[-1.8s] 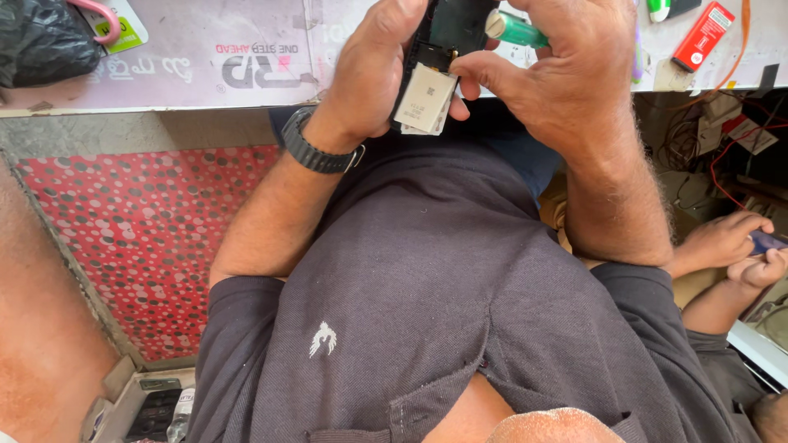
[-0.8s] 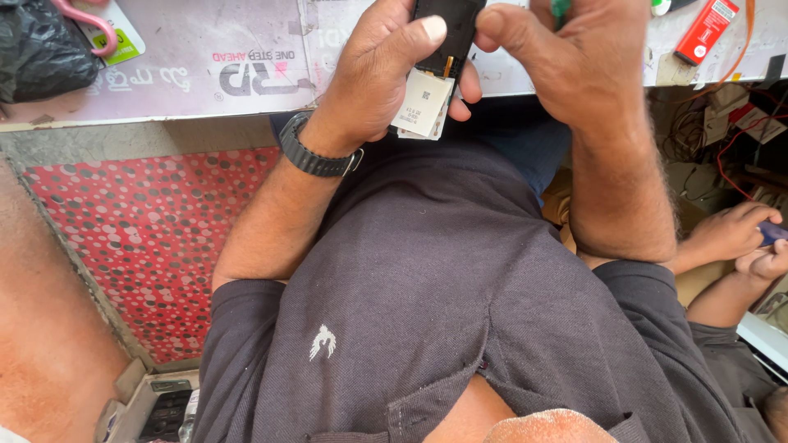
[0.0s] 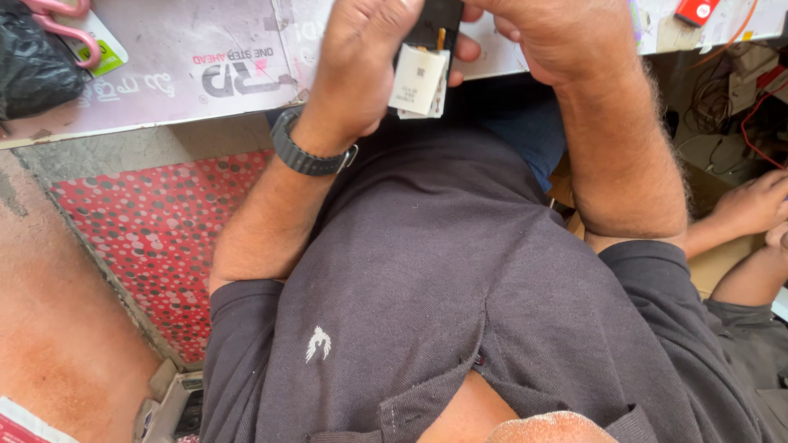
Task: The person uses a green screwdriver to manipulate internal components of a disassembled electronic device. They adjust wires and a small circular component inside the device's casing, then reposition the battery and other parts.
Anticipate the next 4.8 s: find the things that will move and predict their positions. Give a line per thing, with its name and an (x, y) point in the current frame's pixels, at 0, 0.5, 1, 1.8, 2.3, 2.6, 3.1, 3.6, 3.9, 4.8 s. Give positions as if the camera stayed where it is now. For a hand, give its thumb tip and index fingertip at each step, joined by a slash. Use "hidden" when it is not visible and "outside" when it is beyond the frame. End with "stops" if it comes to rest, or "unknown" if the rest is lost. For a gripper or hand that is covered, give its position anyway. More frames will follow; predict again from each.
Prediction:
opened black phone with white battery: (426, 49) (422, 49) (416, 50) (410, 51) (409, 58) (401, 49) (407, 36) (409, 37) (407, 38) (398, 42)
green screwdriver: hidden hidden hidden outside (556, 77) (478, 85) (467, 81) (479, 93) (480, 99) (501, 113)
small black plastic cover: (437, 10) (426, 16) (526, 22) (515, 19) stops
left hand: outside outside/(444, 13) outside/(438, 4) outside outside/(425, 14) (349, 7)/(407, 10) (372, 47)/outside (378, 59)/outside (365, 45)/outside (343, 26)/outside
right hand: outside (452, 18)/(454, 13) (565, 13)/(583, 14) (569, 18)/outside (488, 95)/(511, 61) (418, 116)/(462, 54) (418, 94)/(449, 45) (425, 99)/(460, 51) (420, 106)/(462, 58) (442, 115)/(478, 67)

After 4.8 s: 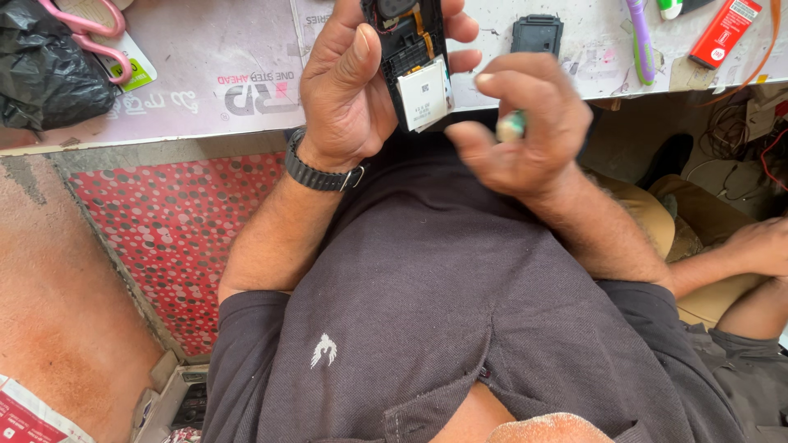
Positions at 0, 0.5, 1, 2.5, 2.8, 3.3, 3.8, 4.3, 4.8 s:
green screwdriver: (512, 126) (594, 58) (551, 50) (551, 48) (554, 61) (561, 77) (543, 83) (543, 81) (612, 92)
small oval black speaker: (395, 5) (411, 7) (428, 9) (430, 7) hidden hidden hidden hidden hidden
left hand: (358, 39)/outside (358, 14)/(433, 9) (372, 28)/(440, 12) (375, 23)/(438, 11) (377, 25)/(437, 6) (370, 11)/(442, 13) (383, 27)/(443, 20) (385, 31)/(445, 21) (381, 20)/(444, 14)
right hand: (453, 127)/(490, 80) (542, 67)/(572, 35) (511, 58)/(541, 29) (513, 60)/(553, 24) (507, 68)/(555, 37) (513, 89)/(563, 50) (489, 89)/(536, 59) (488, 85)/(535, 58) (585, 103)/(580, 67)

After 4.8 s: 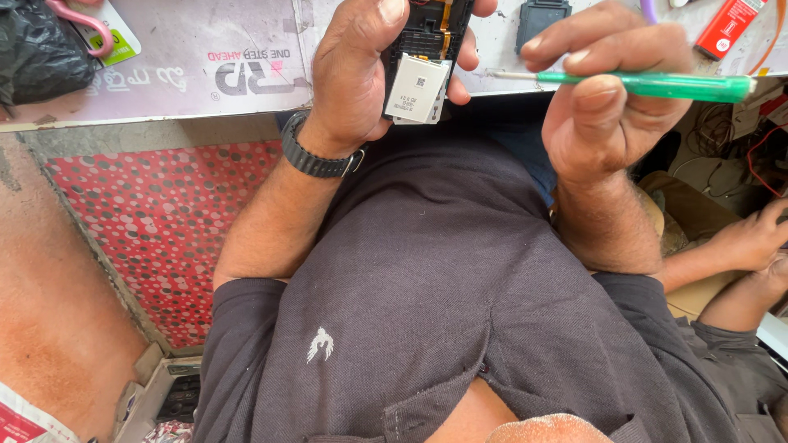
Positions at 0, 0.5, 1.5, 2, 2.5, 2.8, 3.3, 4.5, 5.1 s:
opened black phone with white battery: (425, 49) (418, 47) (413, 54) (406, 44) (407, 29) (426, 40) (431, 44) (424, 41) (424, 40)
green screwdriver: (624, 82) (581, 69) (565, 73) (554, 68) (570, 68) (628, 54) (594, 16) (549, 40) (549, 9)
small oval black speaker: hidden hidden hidden hidden hidden outside outside outside (437, 10)
left hand: outside outside/(439, 6) outside/(440, 18) outside/(419, 10) outside outside/(446, 2) (399, 1)/outside outside outside
right hand: (597, 93)/(591, 56) (551, 71)/(529, 57) (533, 78)/(514, 59) (465, 92)/(500, 45) (525, 66)/(513, 41) (590, 68)/(585, 11) (549, 37)/outside (513, 40)/(569, 17) (542, 16)/outside

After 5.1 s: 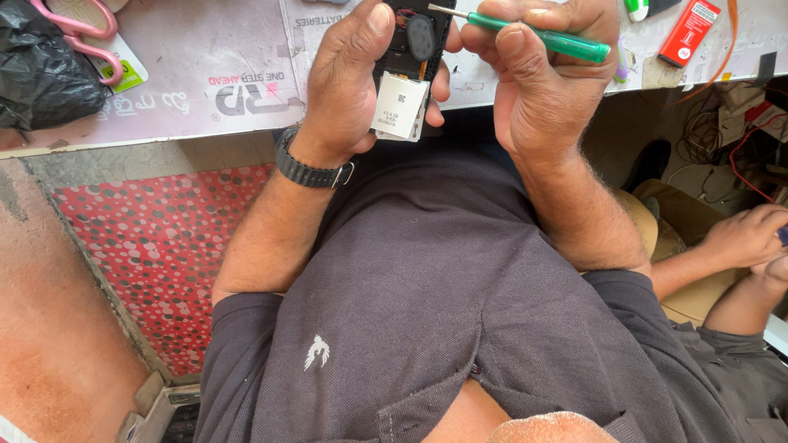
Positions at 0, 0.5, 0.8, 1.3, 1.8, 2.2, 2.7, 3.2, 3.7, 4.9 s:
opened black phone with white battery: (410, 64) (414, 67) (418, 69) (424, 70) (428, 71) (430, 72) (433, 71) (435, 68) (433, 63) (423, 68)
green screwdriver: (523, 32) (558, 51) (534, 49) (538, 97) (550, 65) (553, 53) (528, 63) (518, 68) (523, 57) (534, 86)
small oval black speaker: (421, 37) (433, 38) (434, 49) (426, 76) (433, 76) (434, 79) (440, 74) (446, 71) (448, 66) (430, 63)
left hand: (371, 12)/(429, 26) (373, 19)/(440, 26) (383, 20)/(450, 36) (387, 23)/(449, 35) (395, 31)/(452, 24) (394, 32)/(456, 32) (398, 26)/(455, 39) (409, 26)/(453, 47) (410, 21)/(457, 37) (392, 12)/(447, 25)
right hand: (517, 39)/(543, 16) (530, 63)/(579, 28) (506, 63)/(552, 27) (503, 113)/(550, 71) (518, 78)/(570, 41) (527, 70)/(575, 26) (500, 76)/(548, 41) (483, 77)/(525, 51) (496, 51)/(527, 40) (505, 84)/(556, 68)

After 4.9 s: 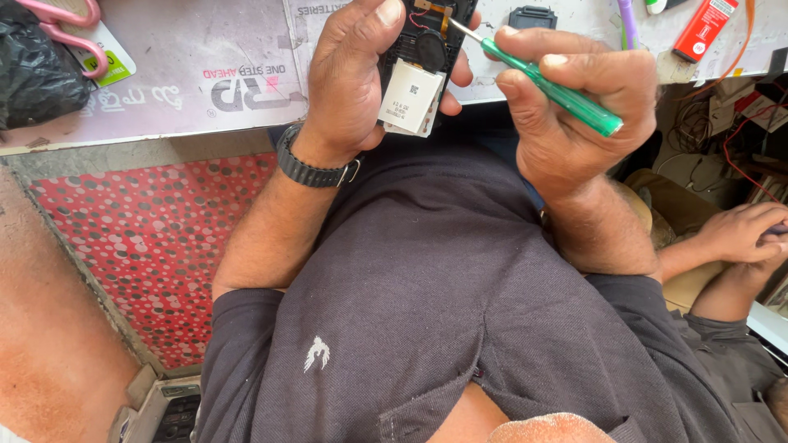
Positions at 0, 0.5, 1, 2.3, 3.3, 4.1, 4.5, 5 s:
green screwdriver: (538, 78) (538, 65) (491, 86) (465, 73) (470, 75) (489, 89) (471, 92) (473, 73)
small oval black speaker: (430, 52) (436, 51) (437, 50) (430, 49) (435, 53) (434, 46) (433, 42) (428, 35)
left hand: outside/(448, 12) (392, 5)/(450, 16) (392, 3)/(445, 26) outside/(444, 26) (386, 2)/(445, 28) (384, 7)/(438, 16) (386, 5)/(425, 23) outside/(420, 23)
right hand: (508, 75)/(562, 59) (504, 70)/(559, 46) (462, 81)/(496, 76) (446, 86)/(467, 92) (452, 85)/(470, 92) (455, 91)/(497, 82) (443, 85)/(468, 96) (443, 77)/(468, 88)

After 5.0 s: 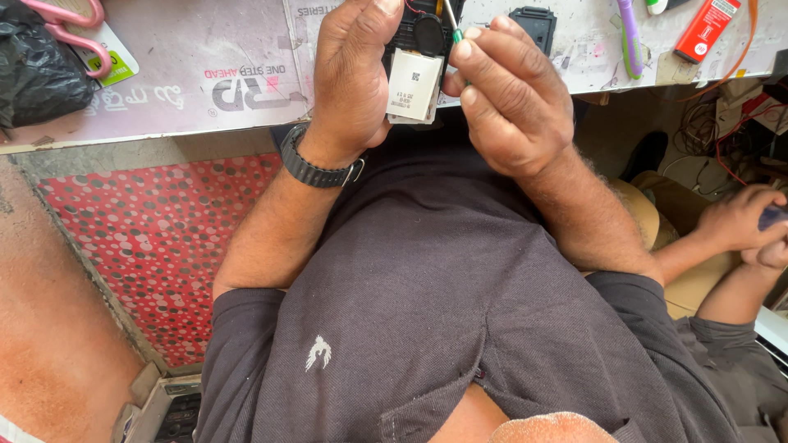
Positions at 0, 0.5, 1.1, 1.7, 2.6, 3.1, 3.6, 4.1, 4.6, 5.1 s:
green screwdriver: (474, 74) (508, 78) (516, 66) (497, 66) (493, 77) (468, 87) (451, 82) (498, 96) (517, 67) (532, 54)
small oval black speaker: (428, 36) (425, 43) (421, 43) (415, 36) (416, 38) (415, 36) (406, 31) (417, 46) (421, 51) (423, 56)
left hand: outside/(421, 24) (372, 2)/(437, 11) outside/(431, 13) outside (364, 1)/outside (365, 2)/outside outside (368, 9)/outside (372, 11)/outside (377, 11)/outside
right hand: (444, 78)/(468, 89) (484, 82)/(531, 70) (497, 73)/(538, 55) (480, 79)/(507, 55) (467, 88)/(498, 68) (437, 77)/(469, 78) (422, 78)/(449, 79) (472, 81)/(508, 79) (490, 60)/(532, 51) (500, 52)/(545, 43)

